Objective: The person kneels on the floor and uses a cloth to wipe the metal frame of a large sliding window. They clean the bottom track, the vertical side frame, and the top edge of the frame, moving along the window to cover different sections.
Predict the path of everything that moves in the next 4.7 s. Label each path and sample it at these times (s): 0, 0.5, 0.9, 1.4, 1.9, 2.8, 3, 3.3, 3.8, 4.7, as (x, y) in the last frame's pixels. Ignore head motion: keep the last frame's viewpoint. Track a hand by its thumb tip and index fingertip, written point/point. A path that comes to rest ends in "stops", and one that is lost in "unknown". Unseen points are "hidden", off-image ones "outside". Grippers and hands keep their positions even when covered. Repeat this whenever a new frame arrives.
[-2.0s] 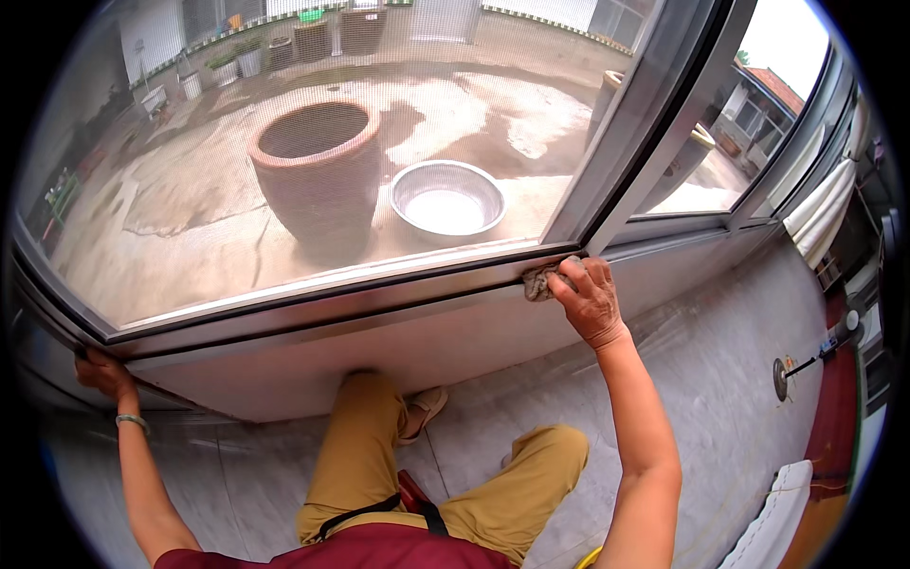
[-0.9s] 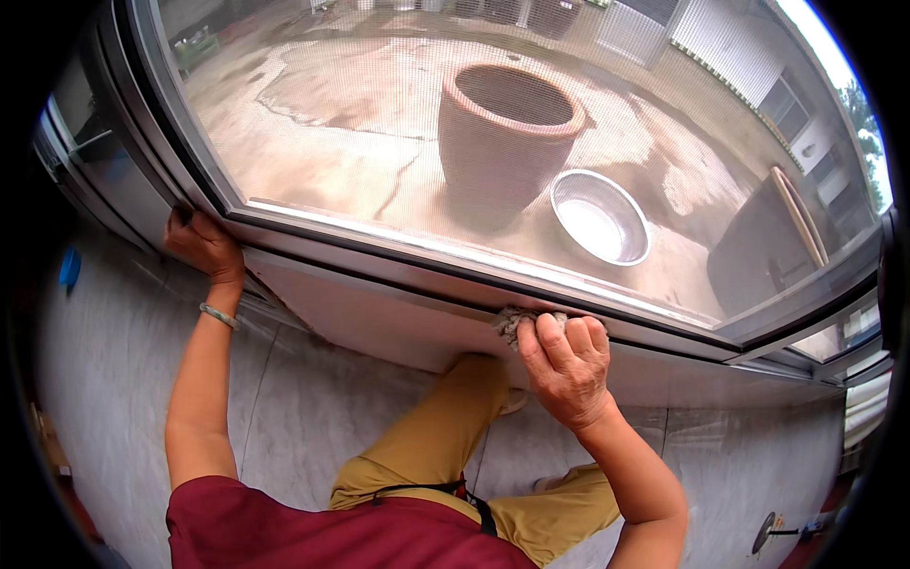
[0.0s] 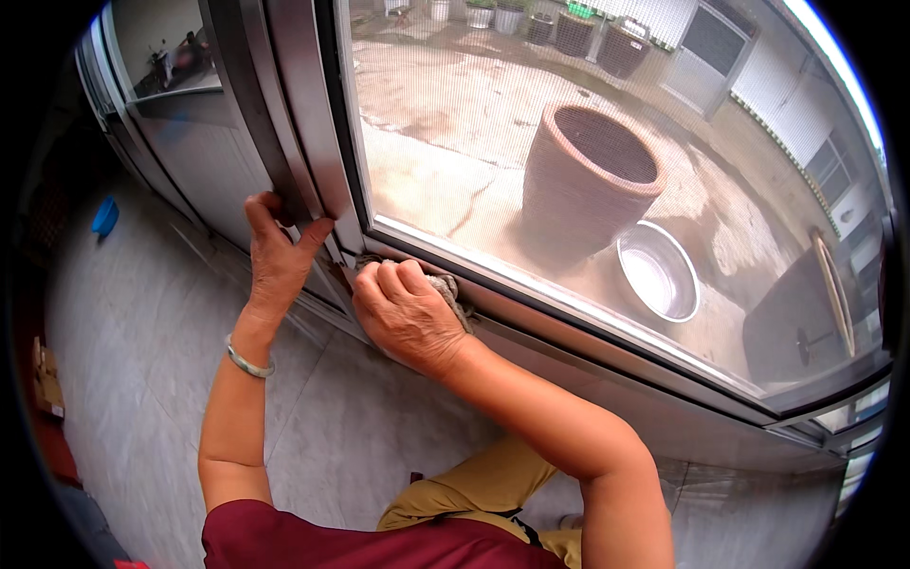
grey-brown cleaning cloth: (434, 289) (433, 292) (536, 338) (680, 404) (734, 424) (523, 346) (453, 312) (406, 295) (437, 300) (712, 402)
left hand: (328, 220)/(279, 204) (318, 215)/(280, 200) (310, 212)/(284, 207) (315, 223)/(296, 234) (322, 228)/(311, 236) (348, 261)/(335, 258) (358, 326)/(344, 313) (351, 362)/(344, 350) (362, 358)/(357, 343) (423, 245)/(405, 225)
right hand: (377, 299)/(378, 278) (378, 308)/(379, 293) (506, 358)/(505, 352) (688, 415)/(690, 405) (736, 436)/(748, 423) (537, 360)/(542, 346) (466, 333)/(469, 318) (348, 288)/(353, 272) (404, 315)/(401, 299) (722, 404)/(743, 400)

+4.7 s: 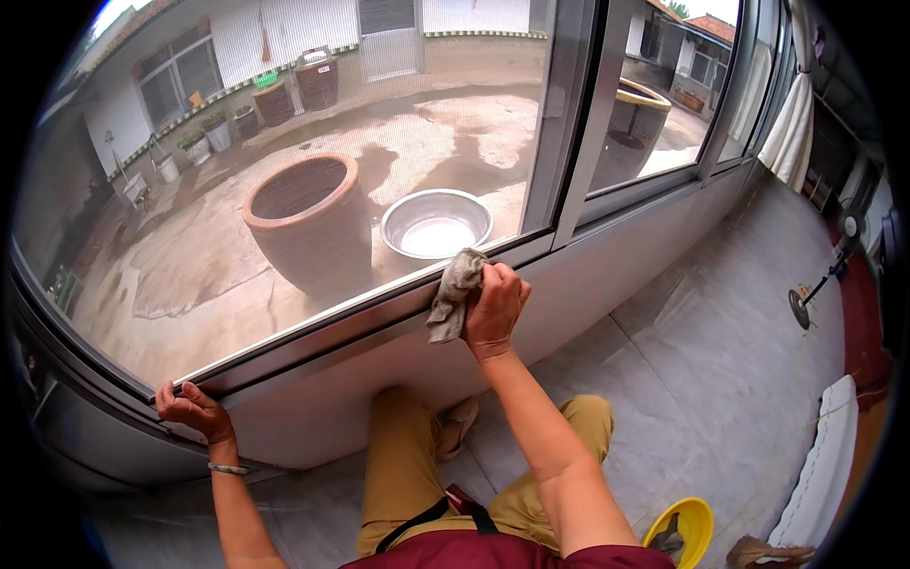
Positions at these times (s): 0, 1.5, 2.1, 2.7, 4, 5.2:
grey-brown cleaning cloth: (456, 293) (317, 348) (272, 361) (208, 402) hidden (226, 453)
left hand: (184, 384)/(170, 381) (345, 383)/(320, 357) (320, 339)/(262, 345) (226, 388)/(206, 368) unknown
right hand: (475, 283)/(484, 263) (330, 369)/(346, 338) (437, 313)/(426, 286) (450, 300)/(452, 273) (451, 328)/(446, 305) (491, 436)/(481, 420)

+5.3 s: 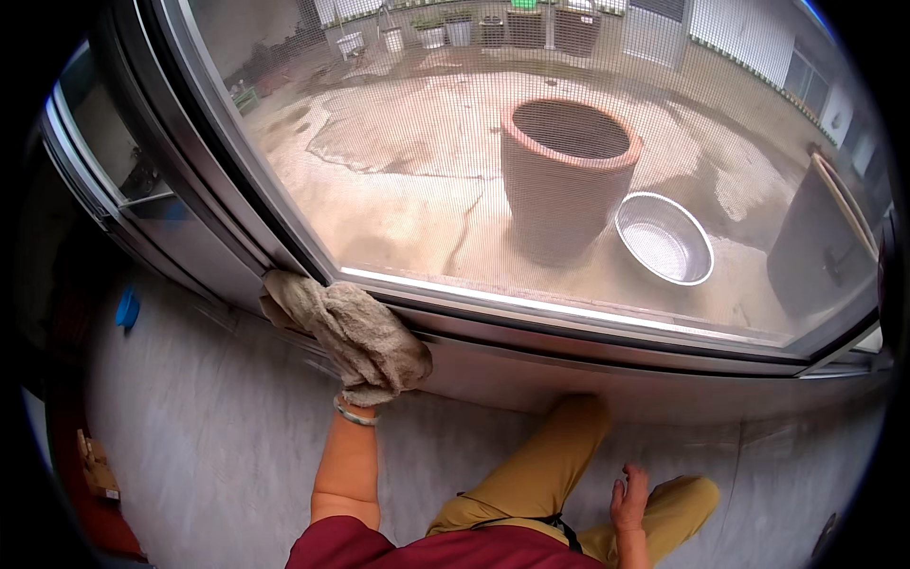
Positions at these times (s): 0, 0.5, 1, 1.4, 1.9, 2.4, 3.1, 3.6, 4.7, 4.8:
grey-brown cleaning cloth: (353, 331) (226, 165) hidden outside (259, 189) (358, 327) (225, 125) hidden (238, 154) (270, 203)
left hand: (380, 340)/(360, 311) (268, 176)/(267, 118) unknown
right hand: (622, 484)/(627, 467) (590, 471)/(594, 457) (594, 475)/(600, 462) (583, 467)/(585, 459) (590, 483)/(590, 474) (596, 500)/(598, 491) (583, 486)/(585, 476) (570, 480)/(576, 471) (574, 500)/(580, 493) (573, 500)/(580, 494)

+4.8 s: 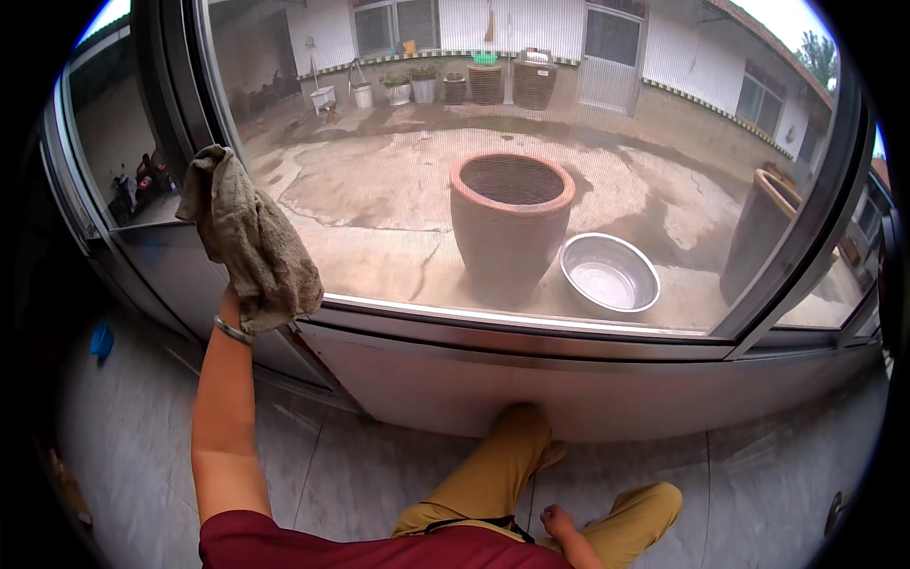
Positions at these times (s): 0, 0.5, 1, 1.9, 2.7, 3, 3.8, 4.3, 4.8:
grey-brown cleaning cloth: (253, 239) (344, 353) (399, 337) (637, 357) (686, 360) (675, 361) (735, 360) (736, 391) (654, 469)
left hand: (242, 254)/(263, 247) (337, 322)/(321, 302) (413, 339)/(427, 331) (653, 357)/(672, 342) (712, 369)/(721, 353) (703, 369)/(713, 352) (745, 322)/(753, 312) (819, 330)/(827, 333) (778, 258)/(785, 249)
right hand: (536, 516)/(542, 511) (533, 520)/(539, 513) (519, 521)/(523, 515) (484, 514)/(485, 510) (778, 315)/(773, 311) (776, 314)/(764, 312) (771, 336)/(753, 313) (748, 379)/(756, 369) (666, 470)/(672, 465)

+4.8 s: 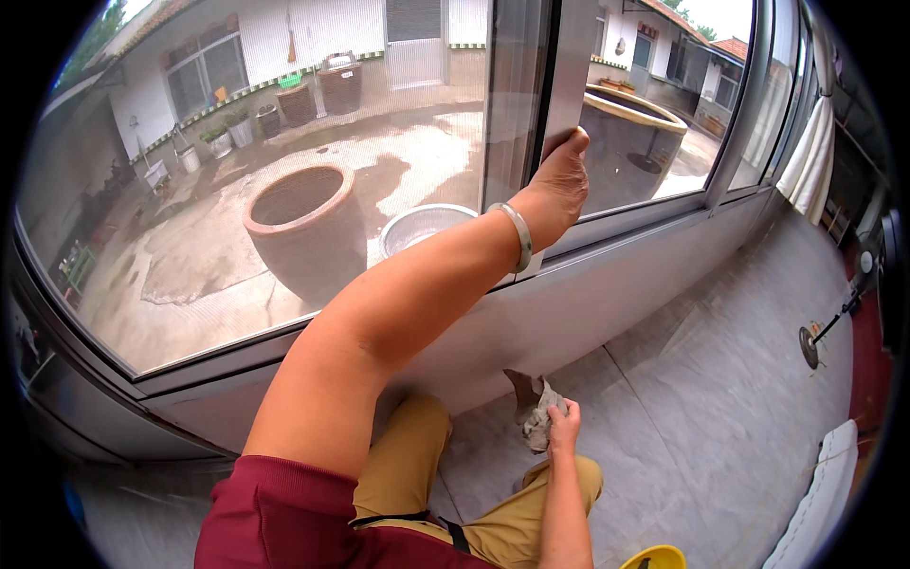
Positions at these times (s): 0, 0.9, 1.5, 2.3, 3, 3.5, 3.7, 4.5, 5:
grey-brown cleaning cloth: (536, 410) (575, 462) (570, 337) (552, 278) (608, 258) (656, 247) (661, 239) (607, 263) (561, 286)
left hand: (547, 151)/(551, 138) (561, 226)/(558, 220) (365, 355)/(366, 334) (217, 370)/(203, 367) (209, 365)/(198, 365) (206, 372)/(196, 372) (207, 370)/(197, 368) (217, 377)/(211, 373) (221, 373)/(214, 366)
right hand: (548, 406)/(555, 398) (592, 449)/(598, 439) (602, 323)/(603, 312) (556, 257)/(561, 252) (613, 238)/(615, 235) (662, 225)/(666, 221) (666, 223)/(669, 223) (610, 244)/(616, 240) (565, 262)/(568, 254)

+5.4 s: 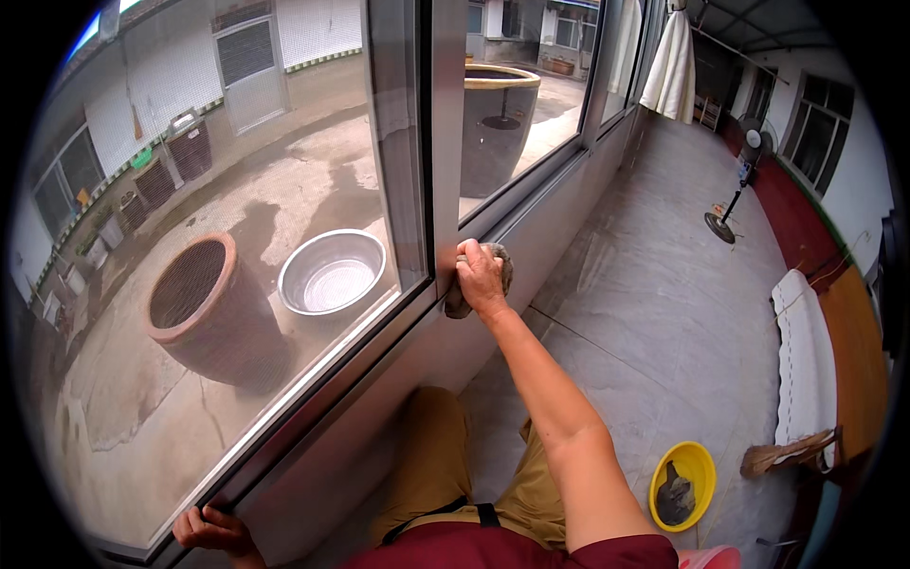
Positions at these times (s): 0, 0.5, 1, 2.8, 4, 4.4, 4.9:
grey-brown cleaning cloth: (481, 277) (473, 278) (430, 329) (433, 59) (457, 81) (453, 261) (289, 456)
right hand: (459, 261)/(456, 252) (478, 275)/(485, 269) (428, 336)/(453, 317) (410, 52)/(458, 21) (427, 78)/(449, 55) (434, 256)/(464, 244) (280, 456)/(281, 436)

